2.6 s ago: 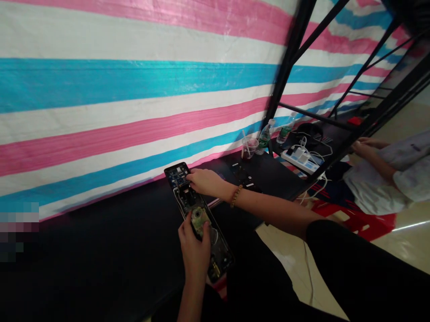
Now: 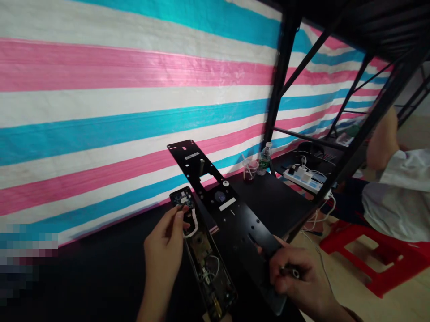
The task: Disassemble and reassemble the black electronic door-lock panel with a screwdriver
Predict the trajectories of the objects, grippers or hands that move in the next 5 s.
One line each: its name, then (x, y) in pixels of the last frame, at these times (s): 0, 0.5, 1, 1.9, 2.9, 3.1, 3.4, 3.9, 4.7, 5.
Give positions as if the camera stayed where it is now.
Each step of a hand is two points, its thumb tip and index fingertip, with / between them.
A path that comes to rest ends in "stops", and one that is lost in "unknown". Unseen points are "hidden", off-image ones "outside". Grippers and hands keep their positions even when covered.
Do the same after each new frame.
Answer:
black metal back plate: (224, 210) (205, 229) (211, 234) (208, 251) (201, 244) stops
left hand: (182, 212)/(182, 206) (167, 234)/(150, 216) (186, 211)/(183, 205) (155, 255)/(154, 250) (197, 253)/(185, 242) (199, 254)/(185, 244) (202, 256)/(187, 245) (199, 255)/(187, 244) (198, 257)/(186, 246) (197, 257)/(189, 247)
right hand: (280, 291)/(272, 284) outside/(262, 321) (252, 313)/(252, 315) outside (218, 306)/(209, 283) (225, 305)/(211, 286) (223, 307)/(211, 290) (223, 313)/(219, 304) (229, 310)/(222, 301) (228, 321)/(223, 301)

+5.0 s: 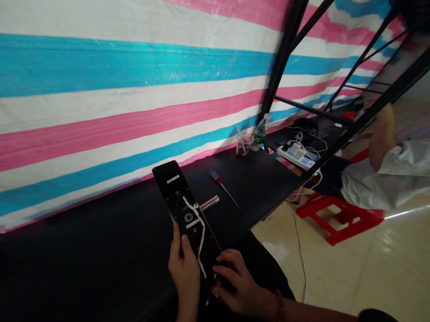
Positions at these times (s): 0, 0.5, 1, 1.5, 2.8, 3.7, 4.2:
screwdriver with purple and red handle: (221, 183) (221, 183) (221, 183) (221, 183) (235, 169) (244, 203) (256, 229)
left hand: (185, 234)/(176, 224) (186, 234)/(176, 224) (185, 228)/(170, 219) (185, 229)/(170, 219) (161, 236)/(156, 233) (189, 257)/(183, 255) unknown
right hand: (218, 286)/(214, 272) (217, 218)/(211, 214) (188, 193)/(186, 189) (217, 287)/(211, 282) (229, 175)/(229, 180) (229, 218)/(224, 219) (230, 247)/(220, 260)

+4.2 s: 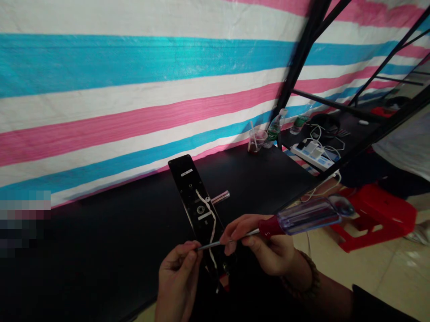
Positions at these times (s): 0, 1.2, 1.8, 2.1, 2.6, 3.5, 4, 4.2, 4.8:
screwdriver with purple and red handle: (272, 225) (218, 200) (219, 198) (230, 192) (221, 202) (214, 198) stops
right hand: (244, 240)/(234, 252) (201, 207)/(196, 214) (203, 206)/(197, 213) (211, 202)/(203, 206) (205, 214)/(199, 224) (198, 207)/(195, 214) stops

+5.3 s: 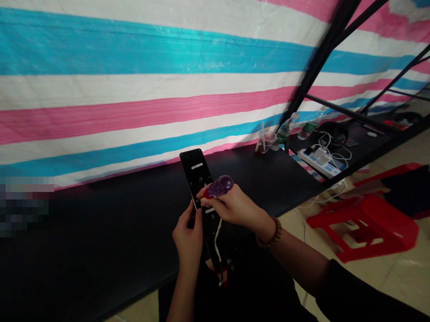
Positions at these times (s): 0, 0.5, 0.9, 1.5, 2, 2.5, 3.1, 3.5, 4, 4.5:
screwdriver with purple and red handle: (214, 190) (209, 189) (205, 186) (199, 189) (197, 185) (263, 186) (264, 197) (274, 196) (273, 179) (221, 124)
left hand: (200, 210)/(193, 201) (203, 211)/(194, 201) (201, 211)/(196, 201) (201, 211)/(199, 201) (202, 211)/(198, 200) (173, 219)/(173, 213) (200, 225)/(194, 221) (208, 241)/(202, 238) (191, 216)/(187, 208) (194, 161)/(177, 153)
right hand: (204, 201)/(198, 204) (199, 199)/(193, 205) (193, 202)/(193, 198) (193, 202)/(191, 205) (191, 200)/(191, 204) (245, 188)/(241, 190) (252, 201)/(245, 203) (260, 209)/(249, 213) (252, 189)/(241, 190) (210, 129)/(206, 137)

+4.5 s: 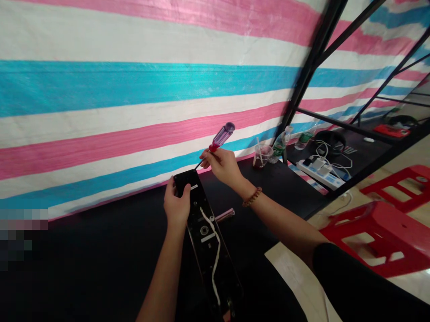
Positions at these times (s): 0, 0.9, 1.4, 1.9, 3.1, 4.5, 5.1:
screwdriver with purple and red handle: (214, 146) (188, 145) (191, 140) (185, 146) (187, 143) (236, 191) (236, 191)
left hand: (189, 183)/(173, 175) (189, 184)/(174, 175) (188, 184)/(174, 174) (187, 184)/(173, 175) (188, 184)/(175, 175) (182, 193)/(176, 185) (185, 197)/(174, 180)
right hand: (203, 152)/(200, 159) (186, 158)/(187, 166) (188, 154)/(188, 162) (183, 161)/(182, 160) (179, 155)/(183, 153) (195, 185)/(193, 174) (197, 184)/(193, 173)

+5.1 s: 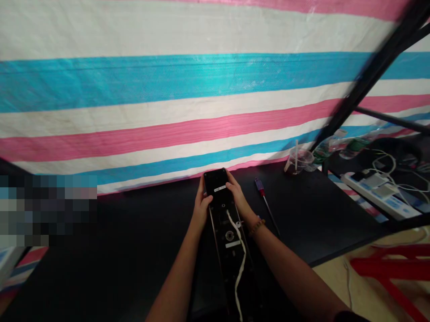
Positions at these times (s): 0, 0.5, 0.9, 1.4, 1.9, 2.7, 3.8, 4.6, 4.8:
black metal back plate: (231, 240) (231, 237) (231, 234) (230, 227) (230, 228) (231, 236) (230, 230) stops
black door-lock housing: (232, 243) (232, 240) (232, 237) (230, 231) (230, 231) (231, 240) (231, 233) stops
left hand: (212, 194)/(203, 175) (209, 189)/(205, 176) (207, 189)/(206, 180) (208, 190)/(208, 183) (208, 191)/(209, 184) (211, 190)/(206, 179) (210, 189)/(208, 182) stops
right hand: (226, 183)/(221, 170) (227, 180)/(220, 172) (226, 182)/(222, 177) (225, 183)/(222, 181) (226, 182)/(224, 188) (228, 181)/(225, 177) (225, 181)/(223, 177) (225, 181)/(223, 179) (226, 180)/(224, 174)

